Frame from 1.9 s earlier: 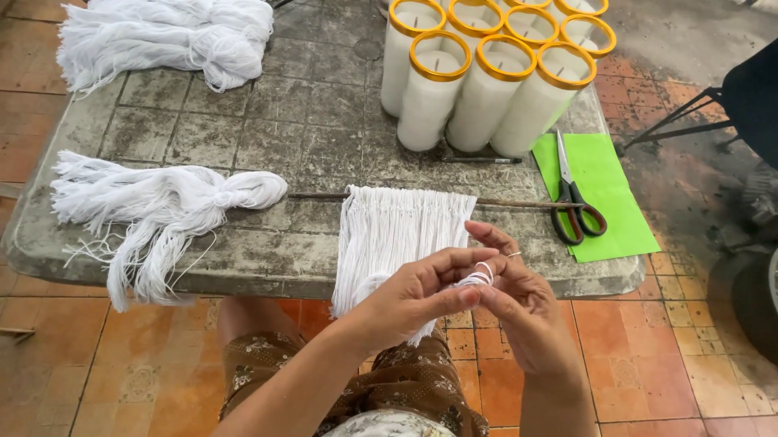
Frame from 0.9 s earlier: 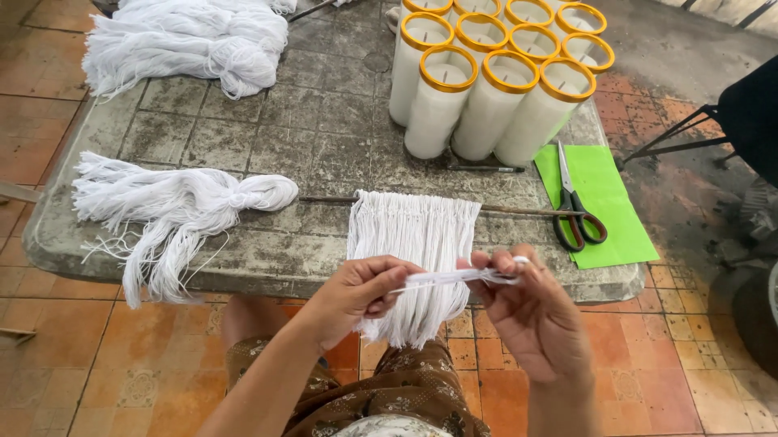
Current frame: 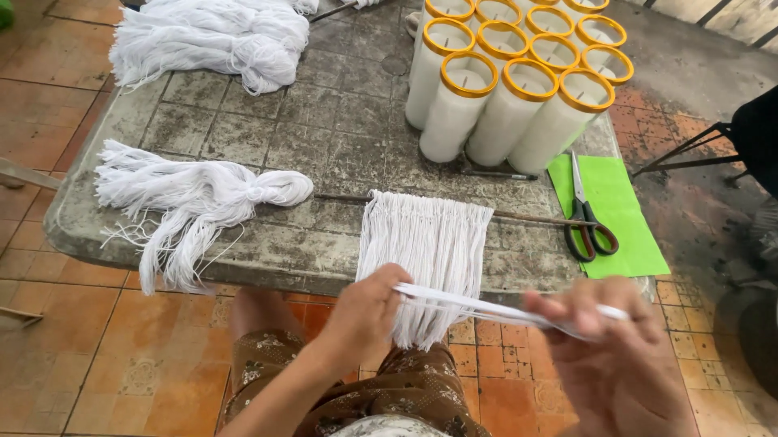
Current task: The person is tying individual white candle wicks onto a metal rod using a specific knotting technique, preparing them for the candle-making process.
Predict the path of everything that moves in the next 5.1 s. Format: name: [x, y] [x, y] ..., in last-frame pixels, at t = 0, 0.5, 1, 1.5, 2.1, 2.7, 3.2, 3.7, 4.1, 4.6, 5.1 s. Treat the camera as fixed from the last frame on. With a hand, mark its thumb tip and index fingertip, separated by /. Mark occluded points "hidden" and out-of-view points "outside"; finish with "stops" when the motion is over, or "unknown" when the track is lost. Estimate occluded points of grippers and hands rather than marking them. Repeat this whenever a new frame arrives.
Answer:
metal rod with hanging white wicks: [427, 231] [424, 231] [353, 284] [314, 298] [386, 280] [432, 252] [408, 244] stops
small knotted bunch of white wicks: [498, 311] [498, 370] [521, 282] [491, 285] hidden hidden hidden hidden hidden hidden hidden
single white wick string: hidden hidden hidden hidden hidden hidden hidden [268, 204] [271, 206] [323, 308] [352, 222]
left hand: [401, 296]/[410, 302] [357, 206]/[369, 184] [258, 287]/[243, 278] [225, 304]/[211, 298] [310, 281]/[291, 270] [391, 211]/[377, 202] [247, 210]/[238, 171] [240, 219]/[244, 208] [241, 208]/[250, 200] [298, 224]/[327, 205] [271, 227]/[282, 220]
right hand: [599, 320]/[605, 331] [534, 330]/[534, 336] [539, 264]/[530, 264] [522, 255]/[507, 260] [438, 313]/[451, 280] [410, 349]/[423, 328] [353, 298]/[360, 307] [269, 199]/[275, 196] [298, 209]/[300, 209] [325, 255]/[320, 244] [452, 202]/[448, 196]

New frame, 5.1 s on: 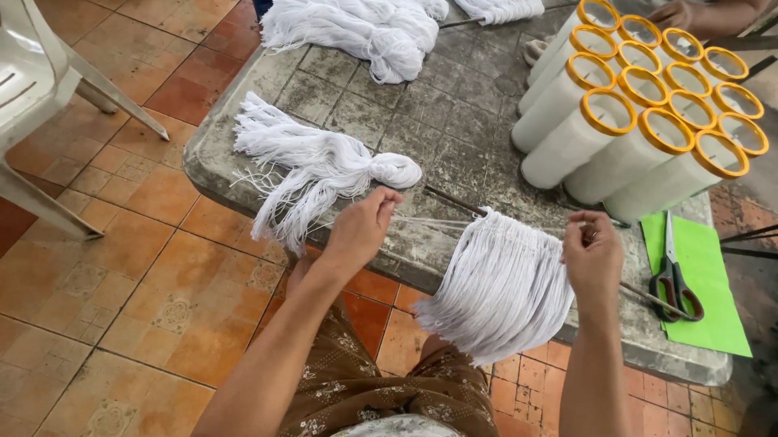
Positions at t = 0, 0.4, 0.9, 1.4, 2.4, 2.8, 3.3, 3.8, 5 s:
single white wick string: [468, 225] [393, 213] [411, 239] [425, 254] [465, 248] [476, 230] [440, 248] [381, 281] [474, 268]
left hand: [392, 210]/[400, 206] [358, 198]/[366, 194] [405, 247]/[399, 231] [418, 250]/[416, 244] [383, 255]/[394, 248] [374, 252]/[381, 249] [435, 235]/[432, 234] [450, 267]/[448, 263] [465, 257]/[479, 251]
right hand: [573, 231]/[570, 224] [388, 227]/[398, 213] [408, 247]/[423, 244] [418, 261]/[426, 266] [555, 214]/[564, 225] [580, 207]/[587, 215] [431, 252]/[429, 233] [440, 272]/[438, 258] [479, 272]/[475, 268]

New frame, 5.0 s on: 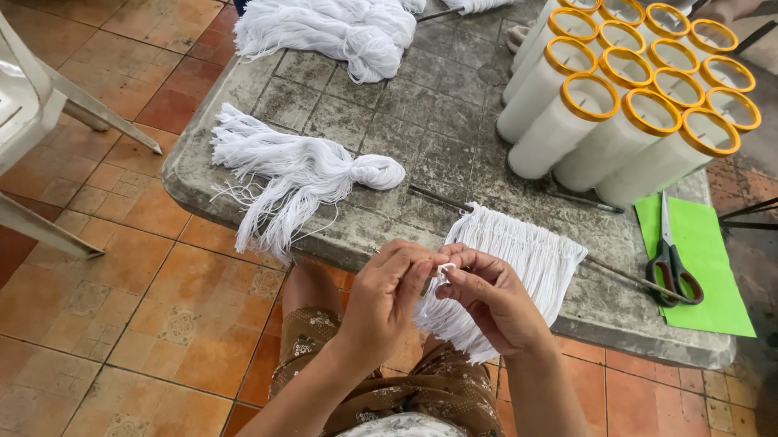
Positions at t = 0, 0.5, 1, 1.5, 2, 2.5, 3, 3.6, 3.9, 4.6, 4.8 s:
single white wick string: [442, 273] [437, 271] [428, 266] [423, 259] [420, 246] [411, 252] [386, 190] [459, 345] [506, 205] hidden hidden
single white wick string: hidden hidden hidden hidden hidden hidden hidden [402, 285] [445, 222] [383, 228] [364, 225]
left hand: [428, 264]/[444, 257] [430, 270]/[429, 263] [410, 253]/[414, 259] [400, 244]/[409, 251] [411, 246]/[415, 249] [359, 200]/[361, 148] [342, 202]/[352, 155] [324, 175]/[342, 149] [419, 228]/[439, 210] [335, 218]/[333, 215] [340, 225]/[335, 224]
right hand: [451, 275]/[447, 272] [448, 257]/[448, 265] [443, 264]/[436, 277] [439, 272]/[430, 272] [414, 268]/[417, 280] [415, 203]/[404, 196] [364, 207]/[363, 198] [569, 377]/[584, 374] [448, 224]/[460, 211] [425, 220]/[420, 223] [365, 232]/[368, 224]

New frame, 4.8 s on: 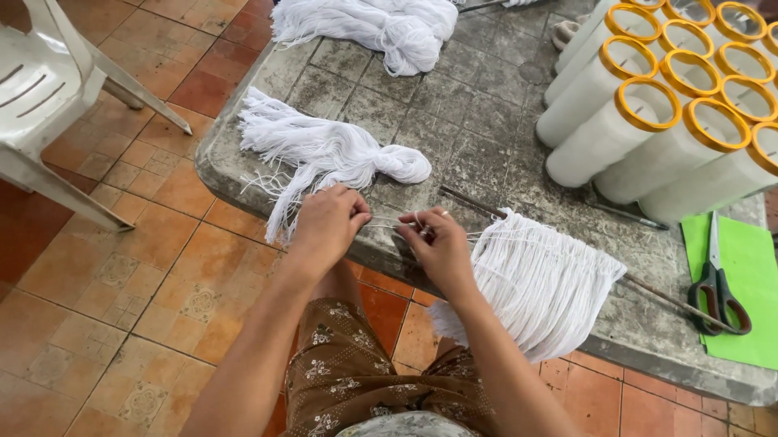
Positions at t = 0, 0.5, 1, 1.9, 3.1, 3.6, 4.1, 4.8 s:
single white wick string: hidden hidden [451, 256] hidden [540, 312] [558, 288] [536, 273] [512, 272]
single white wick string: [395, 223] [394, 229] [415, 260] [483, 218] [488, 320] [442, 283] [495, 285] [486, 277]
left hand: [370, 221]/[365, 219] [348, 239]/[339, 235] [401, 257]/[439, 221] [344, 205]/[346, 202] [486, 311]/[495, 307] [501, 299]/[513, 284] [508, 307]/[487, 285] [481, 277]/[480, 278]
right hand: [397, 231]/[400, 223] [412, 210]/[401, 216] [414, 271]/[421, 259] [661, 229]/[633, 232] [488, 313]/[486, 306] [510, 306]/[513, 290] [499, 278]/[501, 269] [489, 280]/[481, 280]

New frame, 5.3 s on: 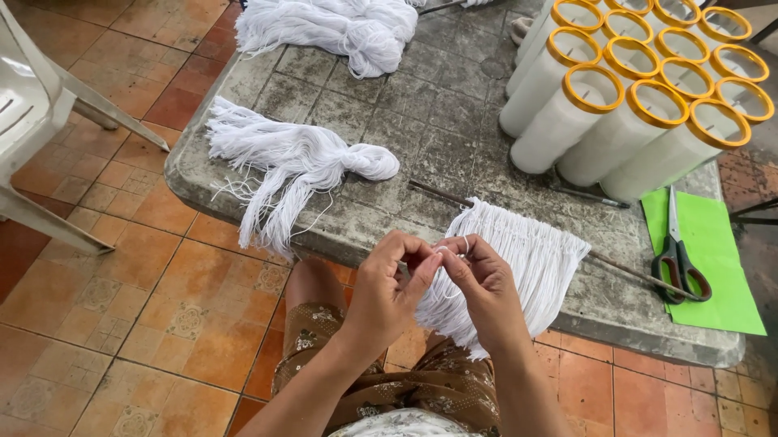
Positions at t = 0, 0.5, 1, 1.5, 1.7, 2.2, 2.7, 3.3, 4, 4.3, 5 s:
single white wick string: [466, 245] [464, 251] [463, 257] [448, 242] [456, 240] [459, 222] [447, 231] [448, 237] [442, 244] [432, 265] [393, 250]
single white wick string: [440, 255] [428, 261] [417, 252] [428, 252] [426, 244] [433, 239] [423, 235] [437, 249] [435, 251] [420, 273] [387, 258]
left hand: [438, 254]/[433, 261] [413, 246]/[400, 253] [394, 239]/[368, 242] [426, 241]/[405, 234] [418, 233]/[411, 217] [423, 240]/[408, 224] [417, 238]/[406, 226] [432, 254]/[431, 250] [423, 264]/[420, 272] [384, 299]/[383, 301] [340, 167]/[347, 148]
right hand: [443, 251]/[440, 258] [441, 256]/[436, 267] [443, 254]/[436, 259] [415, 261]/[422, 254] [422, 255]/[429, 251] [444, 238]/[429, 216] [430, 235]/[418, 246] [469, 214]/[430, 192] [472, 213]/[433, 193] [490, 206]/[464, 192] [391, 178]/[391, 172]

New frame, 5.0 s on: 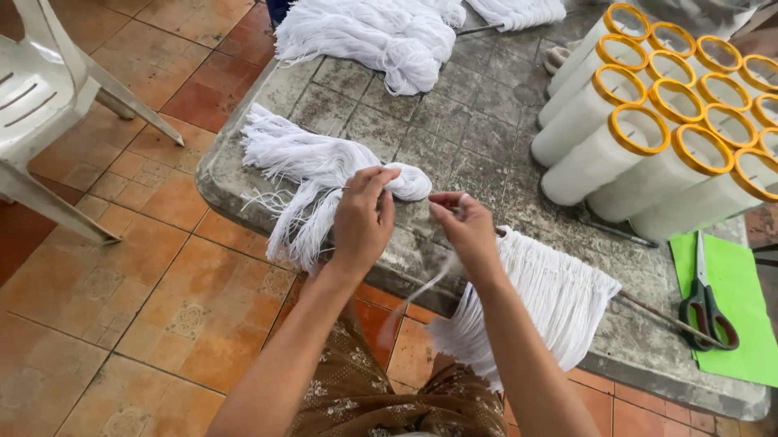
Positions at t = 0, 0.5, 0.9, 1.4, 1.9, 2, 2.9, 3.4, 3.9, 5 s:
single white wick string: [432, 279] [431, 251] [495, 368] hidden hidden hidden [471, 264] [480, 278] [486, 285] [460, 271]
single white wick string: [424, 288] [428, 262] [486, 366] hidden hidden hidden [468, 267] [477, 281] [483, 289] [458, 274]
single white wick string: hidden hidden [426, 267] [478, 232] [425, 243] [420, 243] [433, 254] [433, 259] [442, 266] [439, 291]
left hand: [386, 192]/[396, 174] [389, 186]/[399, 178] [386, 186]/[392, 169] [419, 232]/[436, 222] [380, 226]/[384, 219] [376, 233]/[376, 226] [431, 264]/[426, 259] [426, 265]/[420, 250] [446, 283]/[447, 269] [420, 287]/[411, 286]
right hand: [435, 206]/[434, 199] [407, 190]/[412, 193] [557, 395]/[549, 408] [542, 228]/[551, 231] [430, 263]/[445, 240] [412, 260]/[425, 237] [425, 266]/[444, 266] [423, 278]/[442, 281] [431, 284]/[445, 291] [428, 300]/[438, 279]

